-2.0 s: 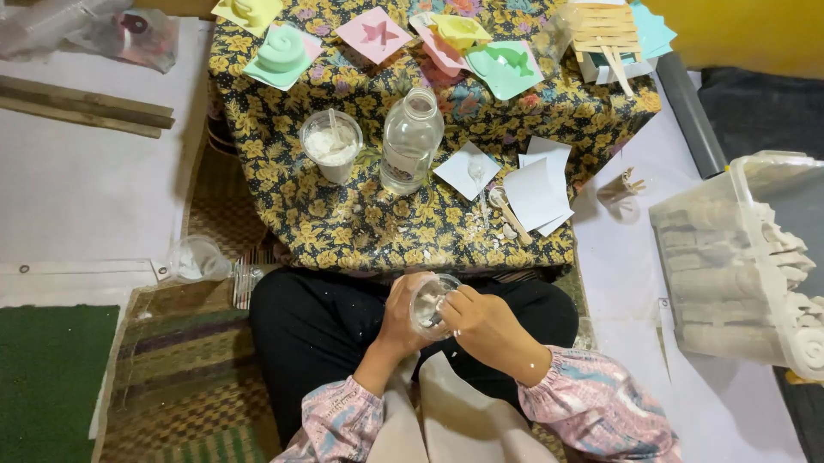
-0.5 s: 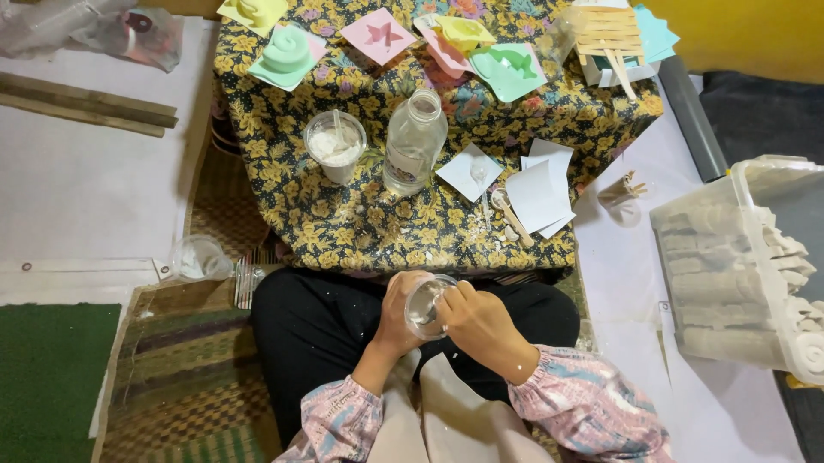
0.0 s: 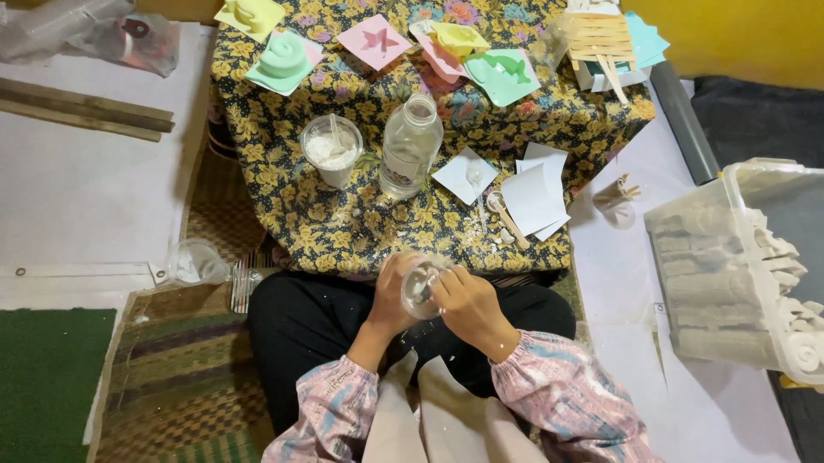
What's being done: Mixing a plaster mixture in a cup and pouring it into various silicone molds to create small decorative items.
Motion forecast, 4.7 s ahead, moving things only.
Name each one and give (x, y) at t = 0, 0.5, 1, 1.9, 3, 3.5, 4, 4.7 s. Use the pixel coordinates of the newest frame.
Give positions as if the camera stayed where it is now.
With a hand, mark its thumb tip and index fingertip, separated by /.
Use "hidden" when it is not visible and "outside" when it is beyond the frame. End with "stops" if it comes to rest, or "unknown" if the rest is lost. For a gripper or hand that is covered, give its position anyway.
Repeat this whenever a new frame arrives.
clear plastic mixing cup: (425, 288) (430, 270) (428, 265) stops
left hand: (447, 292)/(426, 260) (444, 267)/(430, 244) (437, 259)/(422, 238) (430, 253)/(416, 233) (430, 252)/(418, 237) (430, 253)/(422, 238) (432, 256)/(420, 231) (432, 260)/(423, 237)
right hand: (439, 279)/(445, 293) (438, 261)/(446, 277) (436, 255)/(447, 266) (434, 263)/(443, 272) (436, 261)/(449, 274) (439, 265)/(446, 278) (440, 249)/(440, 263) (432, 264)/(435, 270)

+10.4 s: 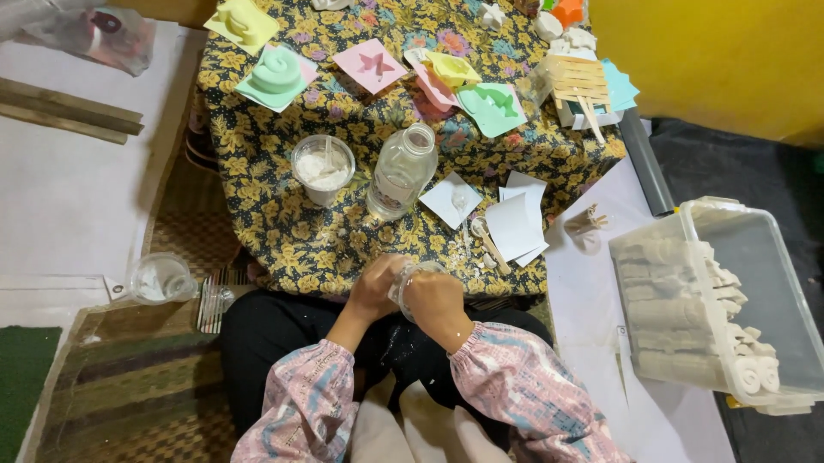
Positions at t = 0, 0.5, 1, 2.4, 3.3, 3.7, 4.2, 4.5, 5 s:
clear plastic mixing cup: (408, 288) (413, 292) (416, 291) (417, 292) (420, 314) (428, 329) (431, 329) (430, 330) (428, 323)
wooden stirring stick: hidden hidden hidden hidden (434, 304) (432, 330) (434, 329) (428, 317) (437, 307)
left hand: (419, 280)/(416, 262) (421, 283)/(416, 263) (421, 282)/(416, 263) (420, 279)/(416, 264) (425, 303)/(410, 282) (435, 304)/(417, 289) (432, 302)/(420, 289) (431, 304)/(418, 288) (432, 310)/(412, 282)
right hand: (416, 282)/(419, 293) (425, 282)/(426, 289) (438, 287)/(436, 291) (430, 292)/(437, 306) (459, 319)/(455, 303) (451, 340)/(436, 329) (452, 334)/(444, 326) (449, 329)/(443, 324) (464, 316)/(458, 313)

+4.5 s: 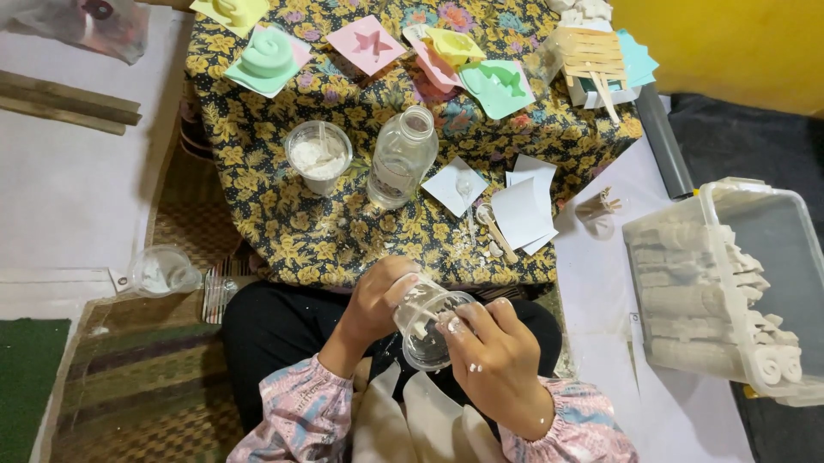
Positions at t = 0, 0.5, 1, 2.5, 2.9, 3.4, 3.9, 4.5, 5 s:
clear plastic mixing cup: (430, 323) (428, 315) (387, 279) (305, 206) (298, 188) (286, 198) (290, 241) (376, 305) (403, 327)
wooden stirring stick: (426, 313) (436, 302) (392, 283) (319, 221) (315, 201) (300, 211) (299, 253) (381, 298) (406, 322)
clear plastic powder spoon: (322, 141) (322, 141) (322, 141) (328, 106) (298, 144) (315, 113) (299, 125) (324, 128) (324, 128)
left hand: (432, 296)/(416, 281) (433, 301)/(411, 274) (394, 282)/(369, 249) (332, 224)/(287, 188) (320, 204)/(282, 170) (310, 206)/(265, 182) (285, 203)/(276, 204) (379, 288)/(359, 268) (406, 307)/(388, 289)
right hand: (448, 324)/(441, 320) (464, 311)/(458, 309) (406, 288)/(414, 240) (357, 50)/(364, 60) (310, 121)/(313, 128) (344, 69)/(363, 80) (281, 124)/(307, 97) (410, 312)/(399, 298) (424, 344)/(426, 334)

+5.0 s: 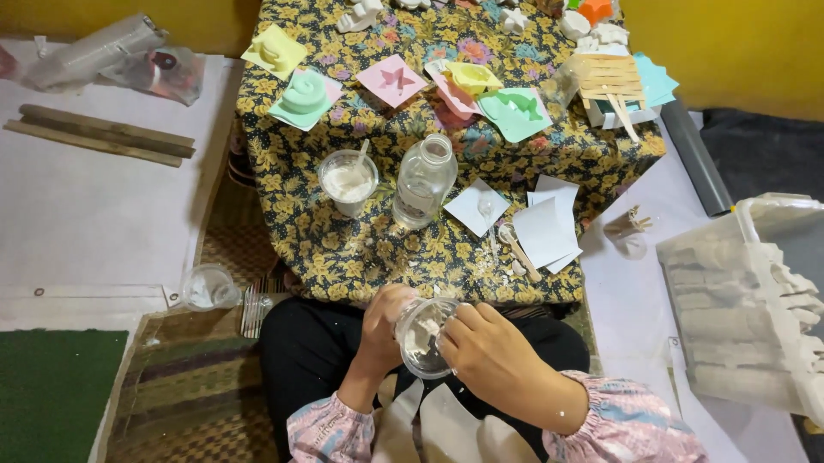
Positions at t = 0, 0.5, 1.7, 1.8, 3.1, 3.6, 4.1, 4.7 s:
clear plastic mixing cup: (429, 337) (434, 338) (436, 337) (439, 335) (440, 319) (440, 320) (436, 308) (414, 275)
wooden stirring stick: (430, 331) (429, 340) (436, 338) (438, 333) (438, 318) (445, 311) (454, 296) (483, 238)
left hand: (432, 319)/(414, 300) (437, 322)/(422, 302) (440, 322)/(428, 300) (442, 323)/(431, 299) (445, 322)/(427, 289) (441, 319)/(426, 291) (446, 311)/(422, 280) (423, 288)/(395, 260)
right hand: (447, 352)/(449, 343) (449, 352)/(447, 345) (448, 332)/(450, 330) (450, 340)/(452, 337) (457, 321)/(461, 321) (464, 315)/(471, 319) (482, 292)/(490, 306) (503, 259)/(498, 263)

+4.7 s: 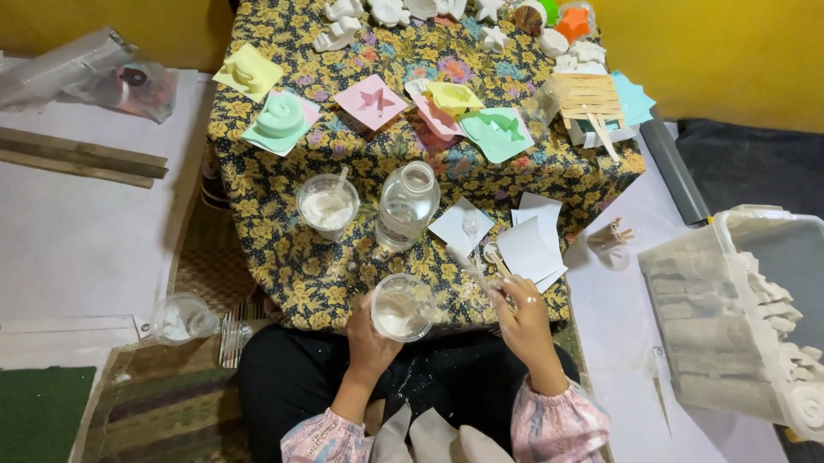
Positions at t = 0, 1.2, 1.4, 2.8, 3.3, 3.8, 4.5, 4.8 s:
clear plastic mixing cup: (403, 309) (395, 291) (400, 291) (412, 278) (412, 278) (412, 278) (419, 314) (437, 340)
wooden stirring stick: (472, 271) (466, 239) stops
plaster-coated plastic spoon: (474, 240) (469, 245) (481, 226) (537, 14) (577, 233) (494, 247) (478, 315) (457, 340)
yellow silicone mold: (453, 98) (453, 98) (453, 98) (492, 49) (516, 280) (453, 292) (465, 290) (465, 290)
left hand: (413, 321)/(383, 293) (423, 305)/(382, 269) (426, 312)/(376, 270) (465, 53)/(458, 35) (501, 300)/(492, 289) (436, 340)/(396, 330) (430, 309)/(405, 284) (443, 327)/(428, 310)
right hand: (493, 291)/(488, 294) (479, 261)/(483, 265) (490, 257)/(490, 261) (516, 52)/(526, 49) (537, 282)/(547, 271) (477, 288)/(486, 285) (514, 327)/(518, 328) (467, 351)/(461, 332)

